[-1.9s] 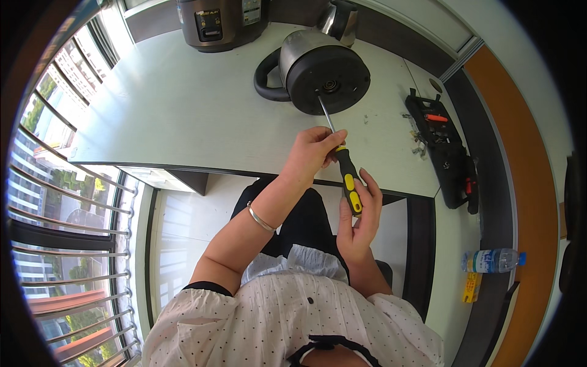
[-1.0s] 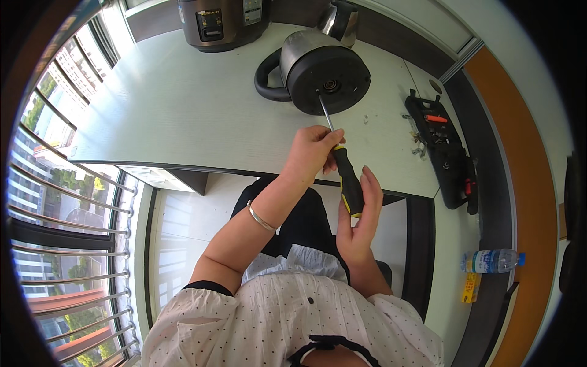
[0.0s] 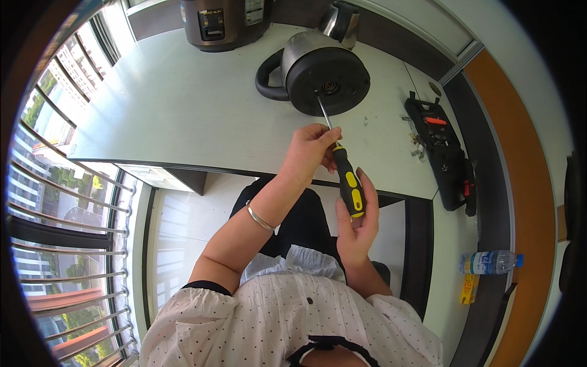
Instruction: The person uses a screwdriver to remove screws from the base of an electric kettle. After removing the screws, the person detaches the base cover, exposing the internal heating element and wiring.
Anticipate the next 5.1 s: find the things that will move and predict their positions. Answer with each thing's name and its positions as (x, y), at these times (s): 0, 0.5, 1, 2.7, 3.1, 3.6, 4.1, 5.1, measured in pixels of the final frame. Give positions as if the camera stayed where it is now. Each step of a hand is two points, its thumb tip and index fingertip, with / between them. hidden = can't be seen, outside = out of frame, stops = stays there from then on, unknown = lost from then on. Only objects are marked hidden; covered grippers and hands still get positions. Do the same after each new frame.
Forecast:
black and yellow screwdriver: (341, 160) (337, 159) (338, 159) (336, 163) (339, 163) (340, 164) (341, 170) (362, 190)
round black kettle base cover: (329, 83) (329, 83) (329, 83) (329, 83) (329, 83) (329, 84) (329, 88) (321, 120)
left hand: (338, 129)/(338, 140) (333, 127)/(338, 138) (333, 128)/(338, 138) (331, 126)/(338, 138) (314, 104)/(317, 108) (305, 98)/(311, 102) (305, 101)/(312, 103) (296, 115)/(299, 116)
right hand: (342, 203)/(362, 176) (335, 203)/(354, 179) (335, 204)/(350, 178) (337, 205)/(339, 189) (340, 204)/(343, 187) (342, 205)/(346, 189) (347, 215)/(354, 199) (377, 228)/(384, 211)

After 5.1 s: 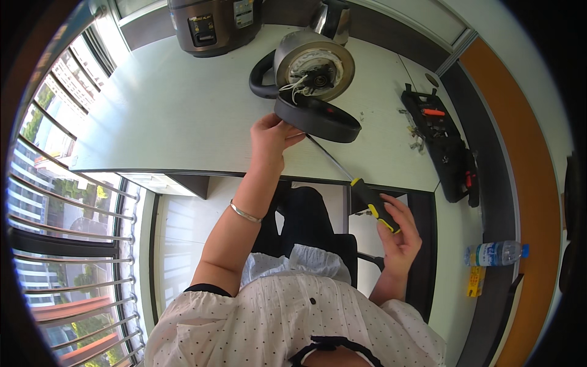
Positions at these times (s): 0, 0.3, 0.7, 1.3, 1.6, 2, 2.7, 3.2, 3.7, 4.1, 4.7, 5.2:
black and yellow screwdriver: (360, 186) (392, 190) (408, 173) (394, 138) (390, 131) stops
round black kettle base cover: (317, 118) (316, 120) (318, 127) (312, 133) (319, 140) stops
left hand: (292, 115)/(295, 115) (292, 124)/(295, 125) (293, 135)/(297, 135) (278, 148)/(279, 153) (268, 152)/(268, 154) (315, 123)/(316, 122) (349, 113)/(348, 113) (350, 118)/(352, 101) (360, 114)/(360, 106) (362, 111)/(365, 104) (367, 109)/(370, 101) (330, 109)/(339, 97)
right hand: (378, 224)/(385, 206) (406, 225)/(414, 208) (412, 207)/(421, 193) (394, 164)/(399, 151) (386, 155)/(390, 142) stops

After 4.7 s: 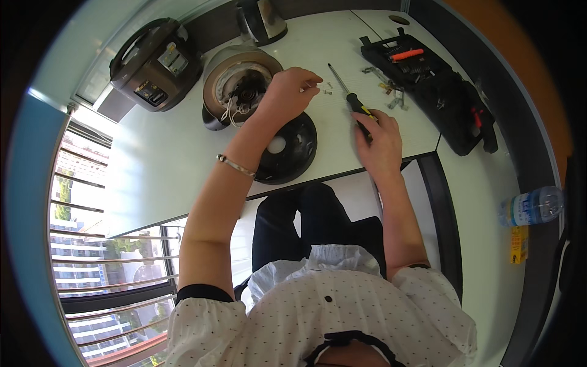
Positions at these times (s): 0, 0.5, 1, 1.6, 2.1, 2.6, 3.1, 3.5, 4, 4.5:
black and yellow screwdriver: (354, 99) (352, 100) (349, 102) (338, 102) stops
left hand: (317, 91)/(318, 80) (260, 118)/(260, 103) (225, 132)/(208, 116) (232, 125)/(212, 106) (226, 118)/(217, 103) (225, 120)/(213, 102) (235, 128)/(232, 115) (237, 122)/(232, 116) (239, 117)/(235, 114) (236, 113)/(224, 104)
right hand: (360, 130)/(357, 115) (359, 131)/(355, 114) (357, 133)/(354, 113) (316, 101)/(312, 81) (279, 73)/(283, 56) (287, 76)/(293, 64) (288, 97)/(298, 94) (293, 113)/(296, 108) (289, 117)/(292, 113) (282, 114)/(289, 114)

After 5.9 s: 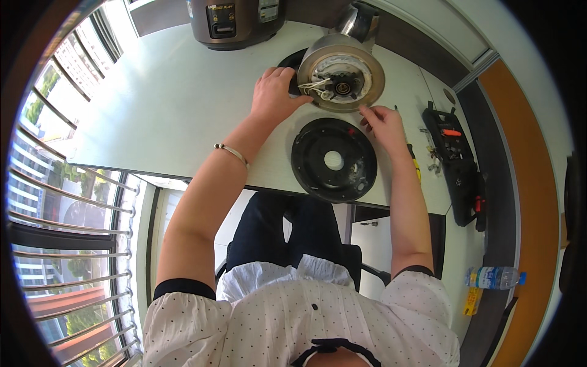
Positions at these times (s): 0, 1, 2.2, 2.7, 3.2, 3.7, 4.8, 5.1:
round black kettle base cover: (334, 161) (334, 161) (334, 161) (334, 161) (334, 161) (334, 161) (279, 163) (208, 123)
left hand: (307, 98)/(294, 76) (307, 104)/(293, 83) (302, 99)/(288, 82) (302, 101)/(291, 84) (299, 101)/(286, 79) (296, 109)/(284, 78) (235, 141)/(228, 147) (168, 121)/(167, 133)
right hand: (360, 108)/(362, 117) (357, 104)/(359, 110) (368, 104)/(363, 113) (368, 107)/(365, 116) (360, 109)/(360, 118) (353, 115)/(359, 125) (344, 118)/(350, 134) (344, 117)/(350, 131)

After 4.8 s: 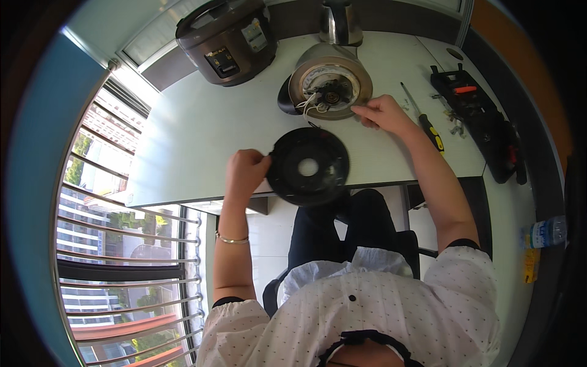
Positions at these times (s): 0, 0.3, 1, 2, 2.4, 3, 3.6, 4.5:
round black kettle base cover: (308, 167) (241, 149) (231, 139) stops
left hand: (265, 158)/(262, 165) (208, 156)/(209, 166) (298, 125)/(289, 110) (311, 122)/(299, 114) stops
right hand: (353, 110)/(364, 123) (354, 110)/(364, 120) (356, 110)/(361, 116) (354, 84)/(354, 85) (355, 82)/(357, 83) (357, 82)/(360, 83) (357, 85)/(359, 83) (358, 87)/(358, 81)

